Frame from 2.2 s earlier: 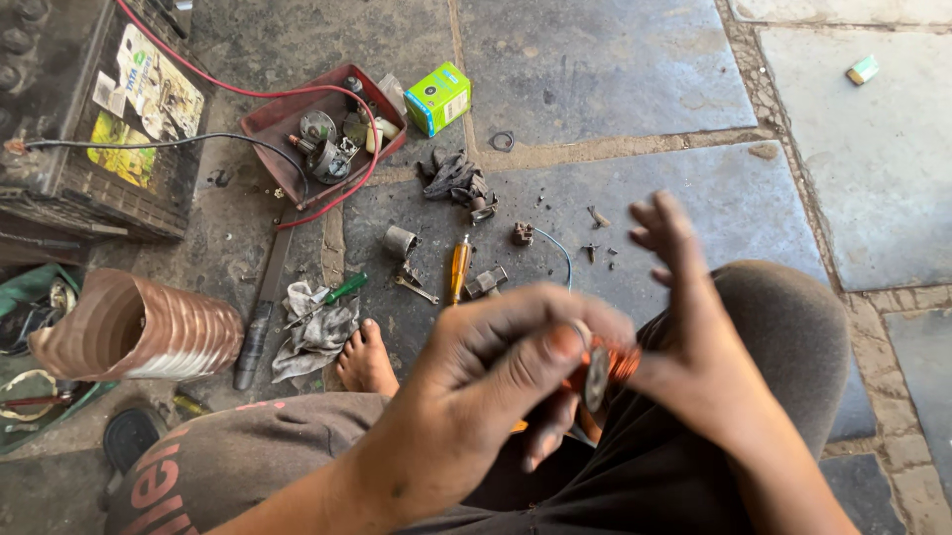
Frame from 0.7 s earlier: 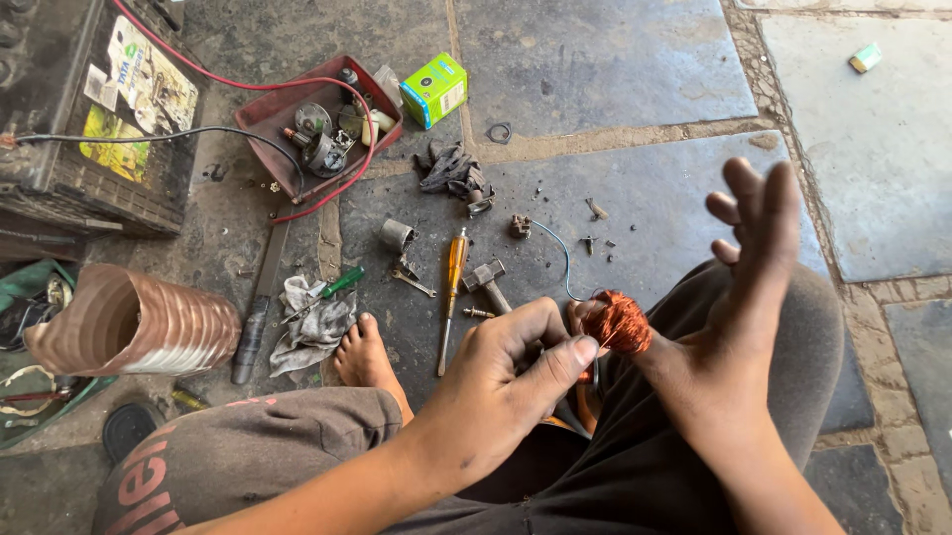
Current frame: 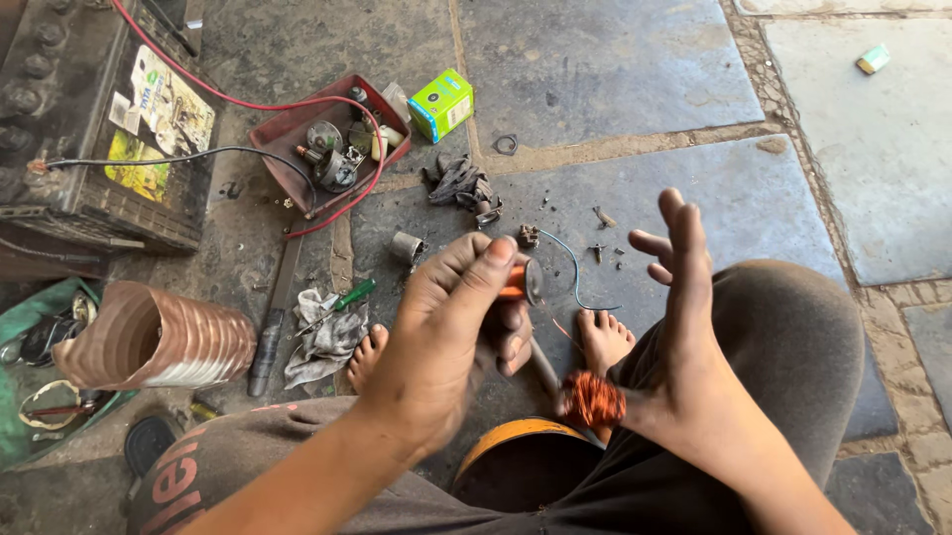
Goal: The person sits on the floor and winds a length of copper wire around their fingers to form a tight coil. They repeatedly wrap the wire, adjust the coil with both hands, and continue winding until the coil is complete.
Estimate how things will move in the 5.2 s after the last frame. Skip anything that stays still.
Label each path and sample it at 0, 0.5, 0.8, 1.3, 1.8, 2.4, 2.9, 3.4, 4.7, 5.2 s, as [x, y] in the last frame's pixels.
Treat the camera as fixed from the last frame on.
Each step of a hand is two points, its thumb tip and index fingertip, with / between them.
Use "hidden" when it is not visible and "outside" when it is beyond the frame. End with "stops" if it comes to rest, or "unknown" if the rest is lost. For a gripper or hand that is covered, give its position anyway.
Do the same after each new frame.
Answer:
copper wire coil: [595, 400] [647, 319] [673, 393] [593, 397] [646, 334] [627, 458] [630, 382] [626, 358] [648, 385] [700, 308]
small metal spool with copper winding: [519, 281] [606, 399] [571, 392] [578, 328] [635, 411] [599, 411] [579, 366] [566, 352] [586, 377] [575, 376]
left hand: [515, 257]/[531, 289] [585, 355]/[593, 384] [576, 359]/[568, 388] [585, 311]/[579, 329] [630, 388]/[619, 412] [612, 361]/[611, 378] [599, 316]/[618, 349] [636, 405]/[633, 333] [653, 429]/[643, 353] [632, 371]/[633, 382]
right hand: [572, 371]/[703, 196] [613, 316]/[782, 162] [648, 400]/[727, 181] [575, 371]/[620, 217] [600, 329]/[744, 178] [593, 486]/[575, 257] [595, 374]/[652, 206] [597, 363]/[692, 199] [617, 395]/[659, 219] [668, 290]/[704, 206]

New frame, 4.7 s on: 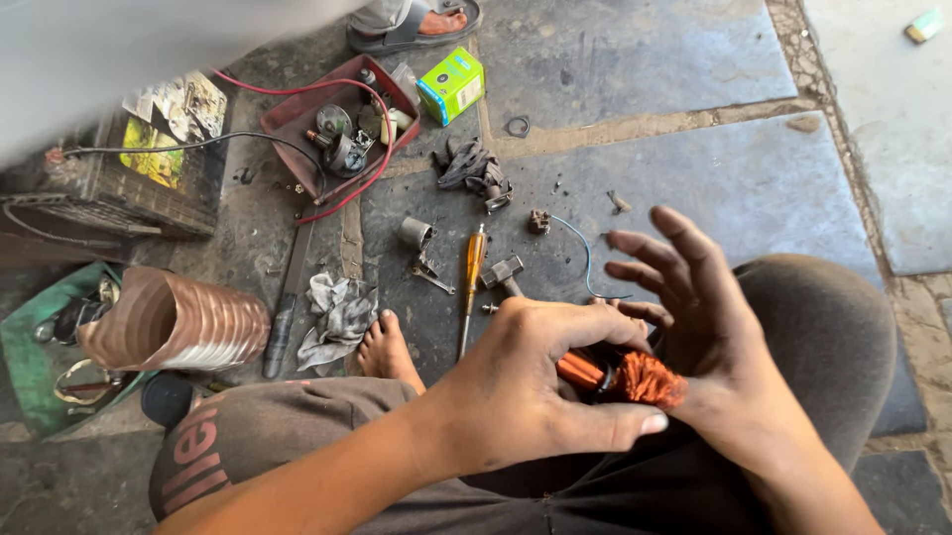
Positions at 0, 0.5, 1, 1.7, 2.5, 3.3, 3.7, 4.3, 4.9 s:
copper wire coil: [650, 380] [710, 301] [672, 392] [639, 328] [641, 420] [653, 373] [666, 380] [676, 361] [651, 378]
small metal spool with copper winding: [585, 372] [573, 371] [571, 323] [577, 375] [616, 368] [553, 259] [551, 256] [502, 253] [476, 184]
left hand: [650, 426]/[645, 347] [630, 368]/[633, 377] [616, 334]/[621, 346] [630, 372]/[614, 327] [618, 324]/[612, 360] [540, 228]/[550, 251] [540, 233]/[543, 252] [494, 230]/[494, 247] [460, 161]/[465, 180]
right hand: [617, 390]/[668, 207] [676, 282]/[718, 193] [642, 403]/[614, 232] [626, 333]/[700, 189] [607, 416]/[668, 208] [612, 369]/[743, 190] [625, 382]/[751, 206] [640, 360]/[762, 202] [633, 378]/[702, 211]

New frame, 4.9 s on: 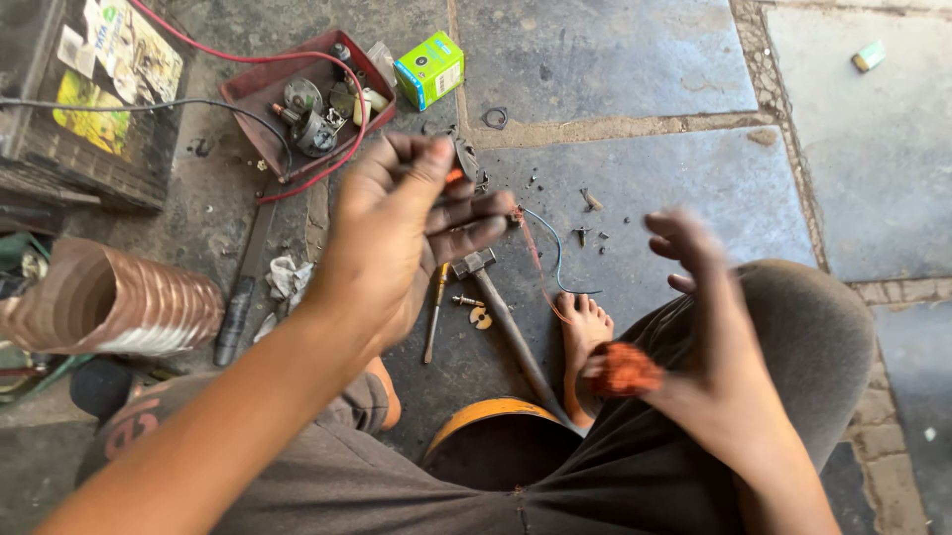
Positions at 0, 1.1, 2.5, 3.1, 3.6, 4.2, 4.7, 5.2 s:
copper wire coil: [623, 370] [676, 352] [639, 458] [658, 379] [625, 388] [661, 379] [631, 431] [627, 378]
small metal spool with copper winding: [458, 168] hidden [586, 372] [578, 322] [591, 341] [624, 425] [595, 390] [608, 326]
left hand: [444, 143]/[447, 164] [538, 338]/[548, 348] [598, 331]/[598, 365] [577, 303]/[603, 309] [593, 317]/[606, 338] [621, 399]/[605, 422] [595, 361]/[597, 385] [606, 323]/[593, 317]
right hand: [604, 370]/[679, 209] [627, 338]/[676, 210] [616, 465]/[616, 239] [617, 385]/[724, 193] [590, 387]/[679, 206] [625, 380]/[761, 211] [582, 427]/[645, 221] [594, 378]/[693, 206]

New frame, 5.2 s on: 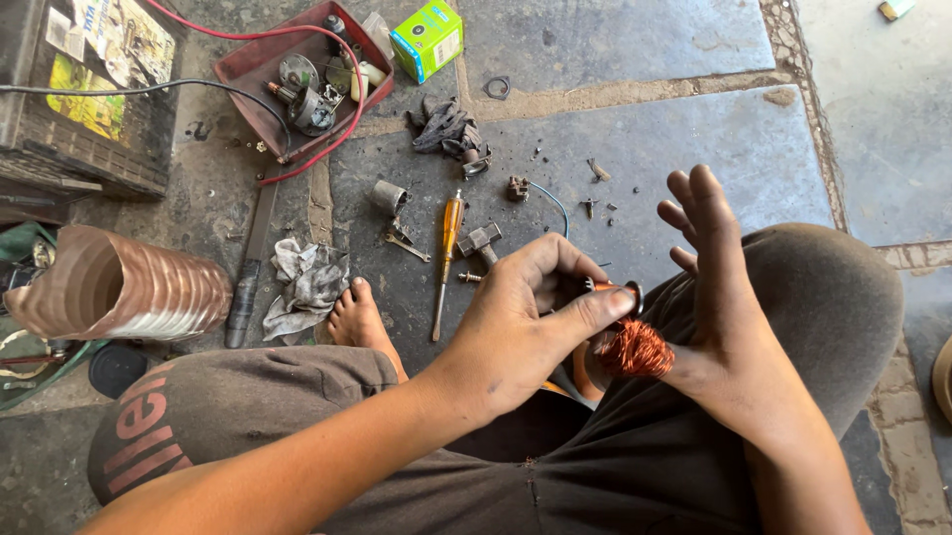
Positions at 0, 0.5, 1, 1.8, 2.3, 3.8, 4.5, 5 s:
copper wire coil: [637, 349] [631, 388] [612, 367] [651, 289] [662, 343] [664, 358] [633, 423] [629, 459]
small metal spool with copper winding: [616, 297] [602, 341] [604, 305] [631, 342] [600, 359] [584, 353] [585, 390] [609, 395]
left hand: [614, 294]/[601, 289] [615, 311]/[637, 340] [647, 337]/[606, 360] [662, 392]/[685, 342] [629, 383]/[650, 353] [585, 314]/[592, 369] [641, 353]/[608, 369] [653, 409]/[642, 443]
right hand: [602, 350]/[705, 168] [593, 392]/[680, 178] [600, 354]/[687, 177] [626, 268]/[898, 164] [627, 342]/[830, 176] [624, 353]/[876, 220] [618, 426]/[594, 243] [610, 457]/[602, 253]

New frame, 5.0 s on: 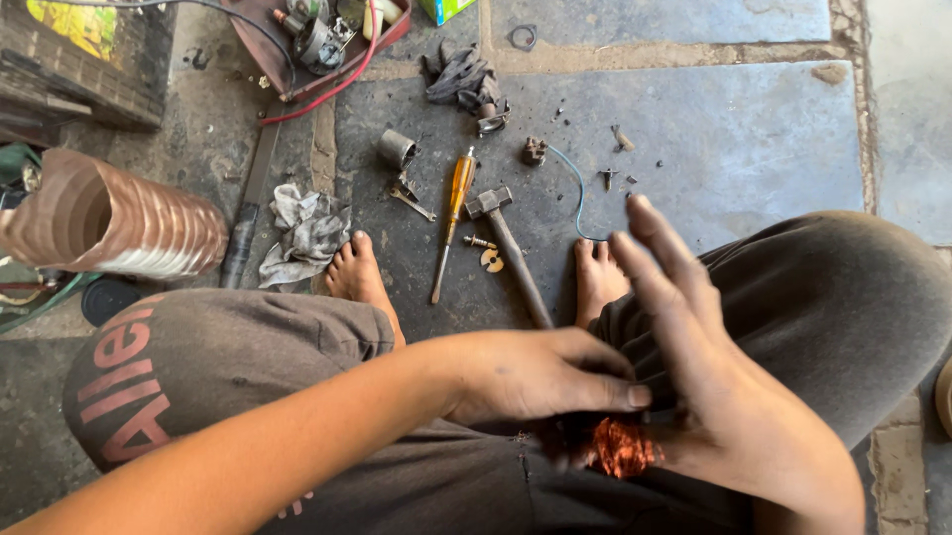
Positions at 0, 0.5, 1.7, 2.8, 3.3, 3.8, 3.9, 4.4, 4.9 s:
copper wire coil: [623, 446] [637, 425] [648, 410] outside outside outside outside outside outside
small metal spool with copper winding: [608, 378] [642, 390] [613, 356] hidden [400, 5] [376, 29] [384, 28] [394, 39] [410, 31]
left hand: [652, 396]/[636, 427] [668, 369]/[645, 390] [632, 313]/[621, 343] outside outside outside outside outside outside/[428, 31]
right hand: [603, 440]/[621, 229] [598, 396]/[788, 188] [595, 397]/[765, 182] outside outside outside outside outside [402, 21]/outside

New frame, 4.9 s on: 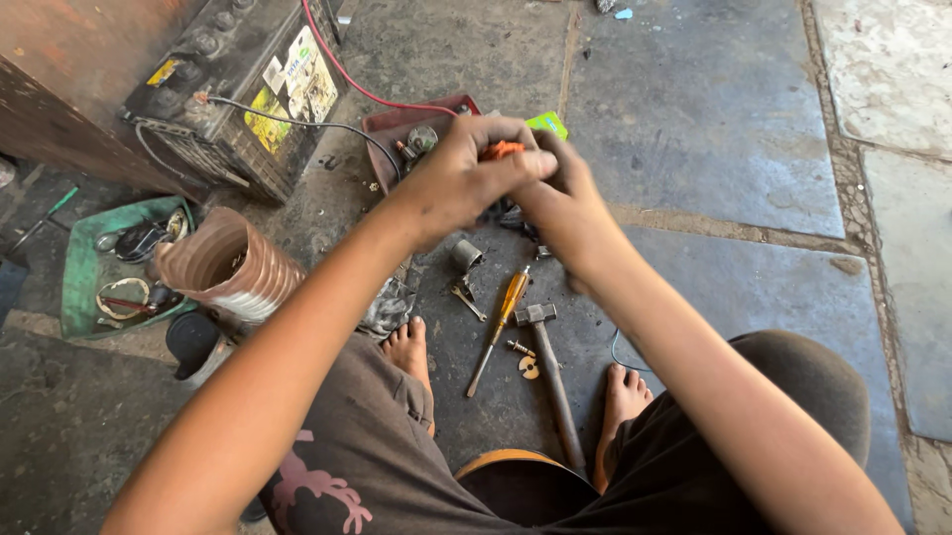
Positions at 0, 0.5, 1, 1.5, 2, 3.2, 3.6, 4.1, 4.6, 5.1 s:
copper wire coil: [504, 150] [552, 153] [609, 156] [658, 163] [633, 210] [588, 247] [266, 144] [385, 158] [577, 272] [598, 276]
small metal spool with copper winding: [519, 178] [535, 176] [553, 173] [586, 183] [573, 212] hidden hidden [368, 212] hidden hidden
left hand: [541, 157]/[527, 179] [568, 158]/[543, 154] [596, 179]/[591, 157] [604, 201]/[605, 157] [652, 268]/[653, 172] [610, 253]/[600, 251] [252, 108]/[286, 126] [367, 113]/[428, 113] [620, 227]/[652, 189] [654, 295]/[651, 211]
right hand: [507, 169]/[513, 119] [540, 175]/[553, 82] [584, 156]/[644, 40] [641, 173]/[699, 51] [618, 223]/[706, 63] [605, 256]/[692, 108] [924, 210]/[870, 209] [789, 229]/[768, 178] [604, 342]/[600, 282] [623, 422]/[575, 345]

